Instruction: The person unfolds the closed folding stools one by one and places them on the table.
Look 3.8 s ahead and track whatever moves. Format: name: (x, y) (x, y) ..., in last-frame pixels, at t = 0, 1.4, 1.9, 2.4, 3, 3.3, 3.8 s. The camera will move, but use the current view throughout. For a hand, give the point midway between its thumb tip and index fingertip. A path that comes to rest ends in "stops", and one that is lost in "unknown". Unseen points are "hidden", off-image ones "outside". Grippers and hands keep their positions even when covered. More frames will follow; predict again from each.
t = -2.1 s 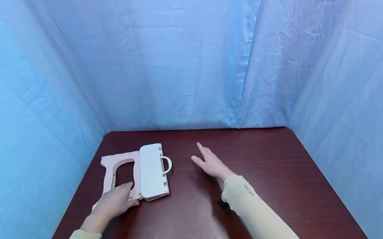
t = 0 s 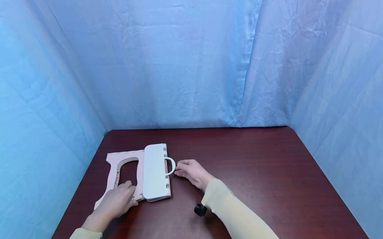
pink and white folding stool: (142, 173) (154, 172) (159, 171) (164, 169) (169, 166) (171, 166) (174, 164)
left hand: (137, 200) (147, 199) (153, 197) (159, 195) (165, 194) (168, 193) (170, 191)
right hand: (179, 163) (186, 165) (191, 162) (196, 158) (202, 154) (204, 153) (206, 149)

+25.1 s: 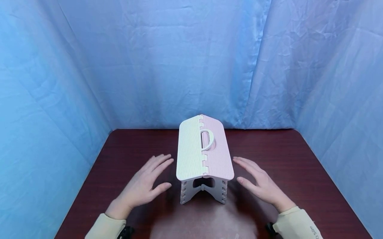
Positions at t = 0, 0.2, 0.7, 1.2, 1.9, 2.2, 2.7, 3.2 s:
left hand: (174, 171) (172, 166) (192, 163) (202, 162) (202, 163) stops
right hand: (237, 169) (240, 163) (228, 147) (213, 132) (210, 133) (209, 135) (210, 140) (209, 140)

